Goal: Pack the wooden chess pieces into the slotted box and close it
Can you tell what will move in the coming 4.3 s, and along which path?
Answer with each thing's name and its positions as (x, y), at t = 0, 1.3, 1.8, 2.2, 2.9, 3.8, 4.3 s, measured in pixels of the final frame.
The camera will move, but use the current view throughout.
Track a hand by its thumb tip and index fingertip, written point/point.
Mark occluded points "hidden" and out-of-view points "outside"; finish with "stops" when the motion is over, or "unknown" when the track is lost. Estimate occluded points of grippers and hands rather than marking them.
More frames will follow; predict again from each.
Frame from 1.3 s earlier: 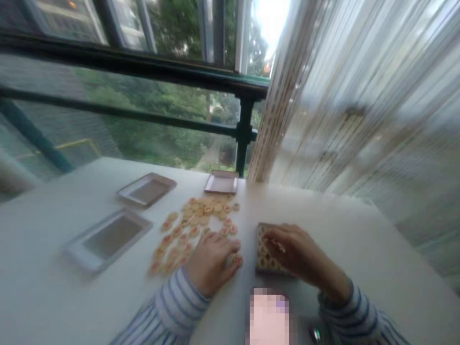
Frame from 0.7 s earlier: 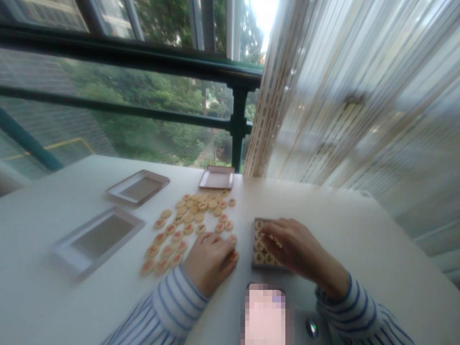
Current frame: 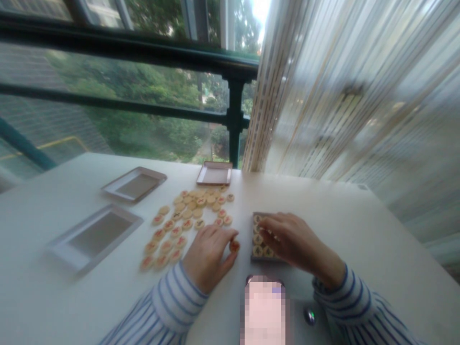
round wooden chess piece with red character: (234, 246) (256, 231) (267, 231) (274, 240) (280, 244) (281, 242) (289, 243)
left hand: (231, 248)/(238, 236) (255, 235)/(257, 219) (270, 235)/(268, 222) (275, 245)/(275, 237) (278, 252)/(281, 243) (273, 245)/(274, 240) (258, 233)/(257, 227)
right hand: (264, 234)/(265, 236) (276, 229)/(277, 233) (288, 231)/(285, 232) (288, 245)/(281, 239) (288, 249)/(279, 242) (286, 255)/(282, 244) (293, 253)/(288, 240)

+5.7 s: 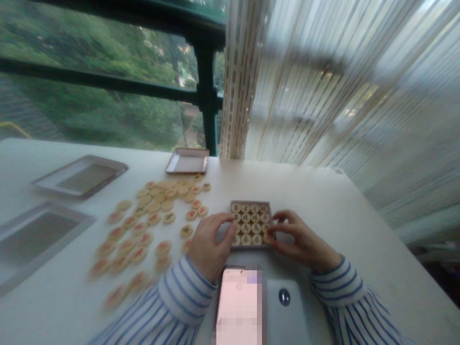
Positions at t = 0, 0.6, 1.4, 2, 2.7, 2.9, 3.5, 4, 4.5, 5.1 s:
left hand: (235, 226)/(234, 220) (235, 226)/(235, 221) (235, 227)/(234, 221) (235, 227)/(235, 221) (235, 227)/(235, 221) (234, 226)/(234, 220) (225, 219)/(226, 214) (194, 201)/(196, 195) (202, 215)/(204, 209) (206, 225)/(207, 216)
right hand: (272, 244)/(267, 234) (273, 245)/(267, 234) (272, 243)/(267, 235) (272, 243)/(266, 235) (272, 244)/(267, 234) (275, 237)/(270, 227) (281, 224)/(278, 223) (278, 224)/(275, 223) (269, 218)/(266, 215) (240, 217)/(237, 217)

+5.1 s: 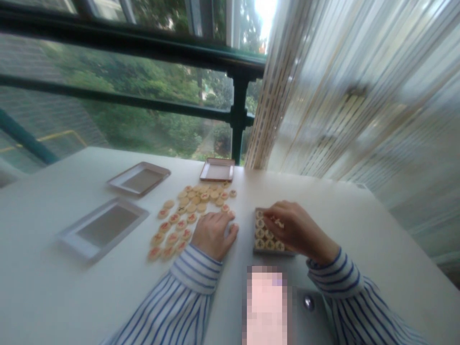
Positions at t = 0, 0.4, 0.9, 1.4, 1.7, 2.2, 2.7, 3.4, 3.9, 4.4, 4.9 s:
round wooden chess piece with red character: (235, 228) (234, 227) (234, 227) (236, 224) (240, 224) (247, 225) (257, 224) (269, 223) (272, 223) (273, 224) (273, 227)
left hand: (235, 227)/(235, 219) (236, 229)/(236, 222) (235, 229)/(235, 225) (237, 227)/(236, 219) (241, 226)/(240, 216) (247, 229)/(247, 217) (257, 230)/(257, 216) (270, 229)/(268, 214) (269, 233)/(269, 218) (271, 236)/(270, 222) (271, 237)/(271, 224)
right hand: (267, 222)/(264, 222) (269, 223)/(267, 224) (269, 223)/(268, 223) (271, 223)/(269, 222) (273, 222)/(270, 220) (275, 224)/(273, 222) (284, 228)/(282, 228) (289, 225)/(287, 226) (280, 229)/(275, 228) (278, 231)/(271, 228) (278, 232)/(271, 230)

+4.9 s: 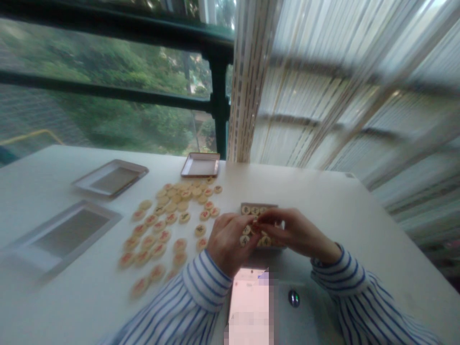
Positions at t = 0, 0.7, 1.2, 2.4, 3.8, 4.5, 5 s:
round wooden chess piece with red character: (256, 223) (256, 223) (257, 225) (254, 221) (265, 231) (266, 235) (267, 236)
left hand: (255, 234)/(255, 220) (251, 228)/(254, 224) (252, 229)/(254, 225) (250, 224)/(250, 219) (239, 218)/(239, 218) stops
right hand: (261, 228)/(254, 226) (264, 228)/(256, 228) (264, 228)/(257, 229) (256, 232)/(251, 222) (266, 235)/(264, 232) (268, 240)/(268, 239) (268, 243)/(272, 242)

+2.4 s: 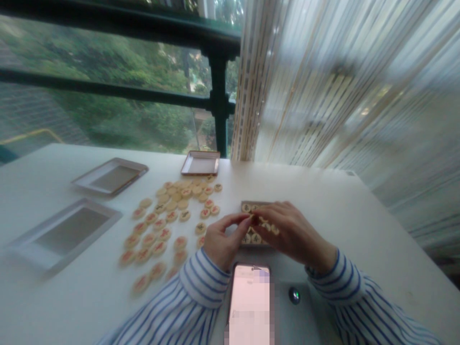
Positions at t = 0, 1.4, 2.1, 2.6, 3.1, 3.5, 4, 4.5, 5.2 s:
round wooden chess piece with red character: (254, 219) (265, 229) (266, 233) stops
left hand: (250, 222)/(250, 217) (240, 216)/(239, 216) stops
right hand: (256, 230)/(251, 220) (266, 233)/(264, 230) (268, 238)/(269, 237) (269, 241)/(272, 240) stops

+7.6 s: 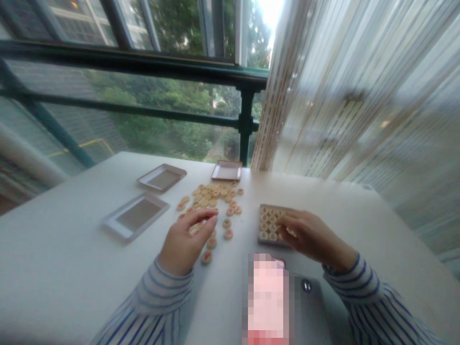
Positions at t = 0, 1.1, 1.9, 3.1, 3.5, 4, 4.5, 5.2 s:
round wooden chess piece with red character: (207, 257) (207, 257) (207, 255) (241, 232) (253, 223) (265, 215) (265, 219) (267, 220)
left hand: (216, 220)/(217, 214) (208, 260)/(208, 250) (207, 258)/(206, 251) (241, 236)/(241, 228) (254, 228)/(254, 219) (266, 220)/(265, 212) (266, 224)/(266, 216) (266, 228)/(266, 215)
right hand: (282, 230)/(281, 233) (237, 253)/(240, 254) (239, 256)/(241, 255) (273, 230)/(270, 231) (278, 224)/(277, 226) (282, 218)/(281, 221) (280, 216)/(280, 219) (275, 220)/(271, 220)

